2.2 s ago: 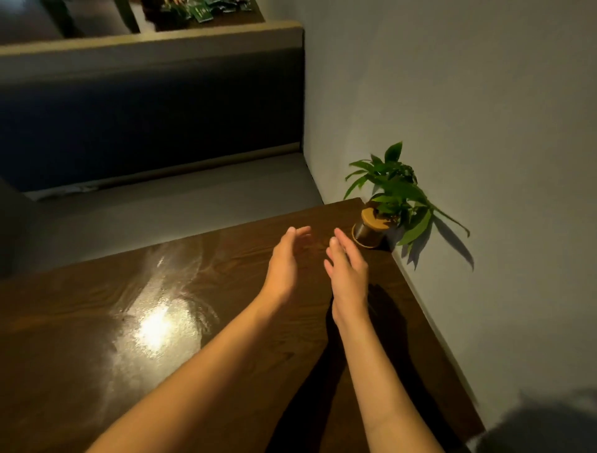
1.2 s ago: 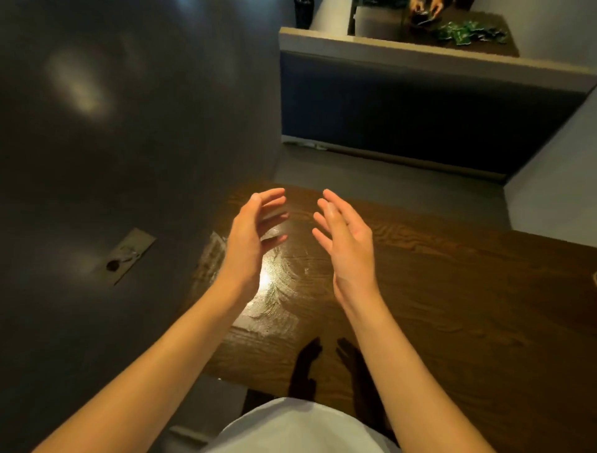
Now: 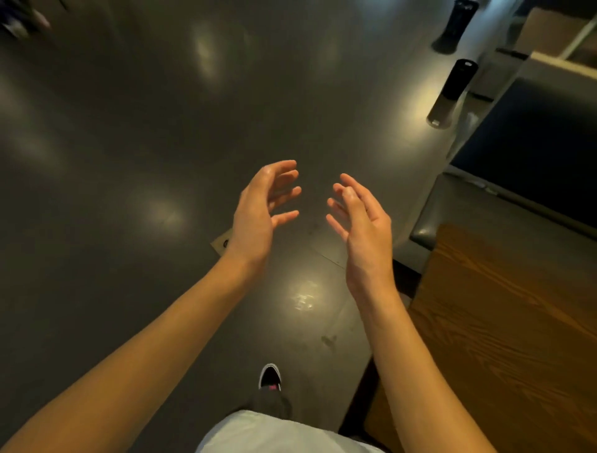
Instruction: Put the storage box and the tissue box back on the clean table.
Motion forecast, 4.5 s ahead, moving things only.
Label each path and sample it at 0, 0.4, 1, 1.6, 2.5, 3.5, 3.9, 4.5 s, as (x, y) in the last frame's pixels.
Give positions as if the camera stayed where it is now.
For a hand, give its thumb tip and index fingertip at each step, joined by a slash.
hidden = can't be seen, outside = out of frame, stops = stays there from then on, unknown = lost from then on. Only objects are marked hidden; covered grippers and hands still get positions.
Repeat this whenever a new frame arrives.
left hand: (268, 167)/(299, 164) (23, 124)/(71, 115) outside unknown
right hand: (347, 187)/(340, 174) (116, 125)/(103, 112) outside outside unknown

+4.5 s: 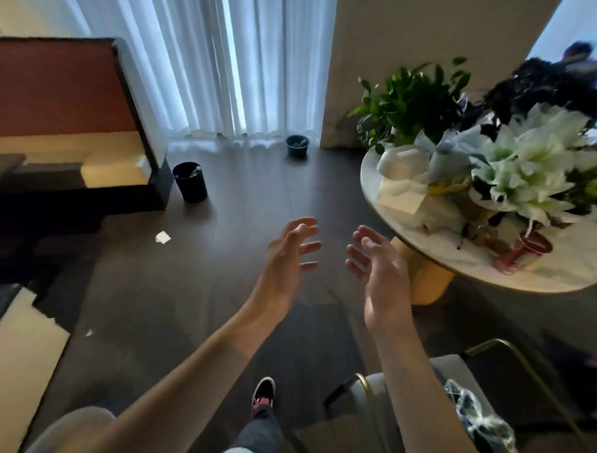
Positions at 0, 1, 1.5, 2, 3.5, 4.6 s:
oval beige ribbed box: (404, 163) (404, 163) (402, 161) (398, 165) (360, 160) (358, 156)
white tissue box with compartments: (403, 191) (403, 191) (403, 191) (403, 191) (398, 176) (399, 174)
left hand: (309, 222)/(320, 221) (383, 115)/(388, 125) (390, 127)/(388, 150) (391, 153)/(388, 164) (354, 151)/(357, 159) (352, 147)/(353, 157)
right hand: (364, 240)/(358, 228) (406, 147)/(405, 149) (401, 153)/(401, 167) (399, 154)/(394, 163) (399, 173)/(412, 195) (400, 178)/(413, 188)

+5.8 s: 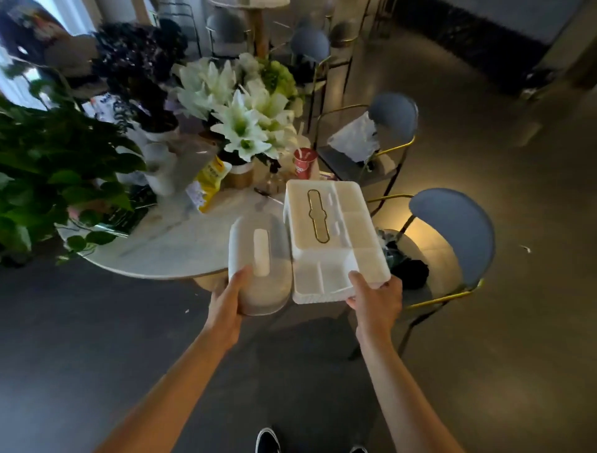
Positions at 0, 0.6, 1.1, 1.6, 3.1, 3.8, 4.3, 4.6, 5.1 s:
oval beige ribbed box: (260, 262) (556, 334) outside outside outside outside outside outside outside
white tissue box with compartments: (333, 240) outside outside outside outside outside outside outside outside
left hand: (246, 268)/(241, 270) (548, 336)/(520, 325) outside outside outside outside outside outside outside
right hand: (351, 271)/(377, 270) outside outside outside outside outside outside outside unknown

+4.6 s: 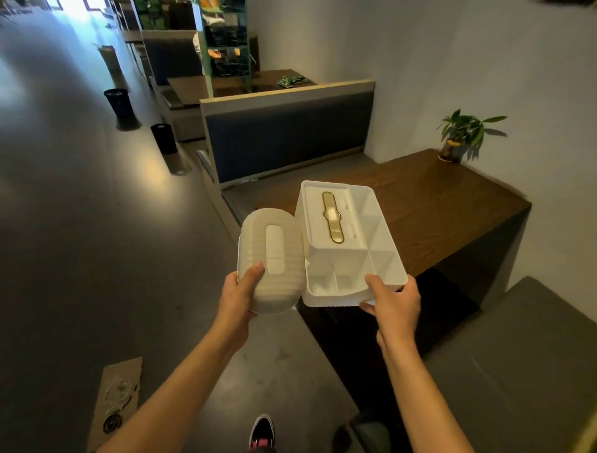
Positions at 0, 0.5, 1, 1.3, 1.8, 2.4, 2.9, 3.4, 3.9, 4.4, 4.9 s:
oval beige ribbed box: (272, 258) (316, 189) (373, 162) (388, 160) (414, 162) (454, 166) (468, 171) (464, 174) (461, 172) (467, 169) (505, 163)
white tissue box with compartments: (348, 243) (373, 179) (411, 152) (425, 148) (455, 148) (489, 151) (494, 163) (488, 167) (484, 158) stops
left hand: (261, 266)/(257, 269) (312, 184)/(307, 198) (373, 163)/(371, 170) (389, 159)/(384, 169) (416, 158)/(404, 172) (459, 162)/(445, 177) (469, 168)/(465, 176) (467, 171)/(460, 181) (464, 169)/(456, 180) (472, 165)/(459, 178) (504, 157)/(491, 169)
right hand: (368, 271)/(391, 262) (386, 200)/(402, 197) (426, 164)/(436, 162) (439, 160)/(447, 157) (467, 160)/(476, 159) (501, 161)/(506, 161) (505, 171)/(509, 171) (501, 178)/(510, 186) (503, 165)/(500, 169) (501, 168)/(494, 176) (516, 164)/(513, 168)

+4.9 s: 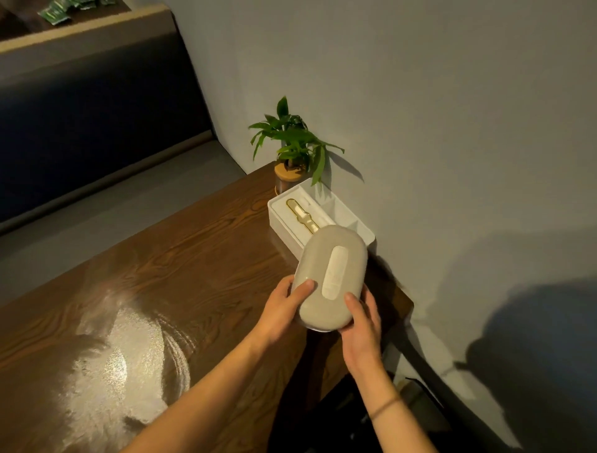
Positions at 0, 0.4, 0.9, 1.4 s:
oval beige ribbed box: (330, 276) (376, 305) (365, 292) (358, 285)
left hand: (316, 279)/(311, 278) (346, 298)/(362, 305) (329, 289)/(347, 291) (320, 281)/(335, 287)
right hand: (344, 293)/(355, 278) (385, 318)/(395, 316) (374, 306)/(381, 307) (362, 299)/(376, 297)

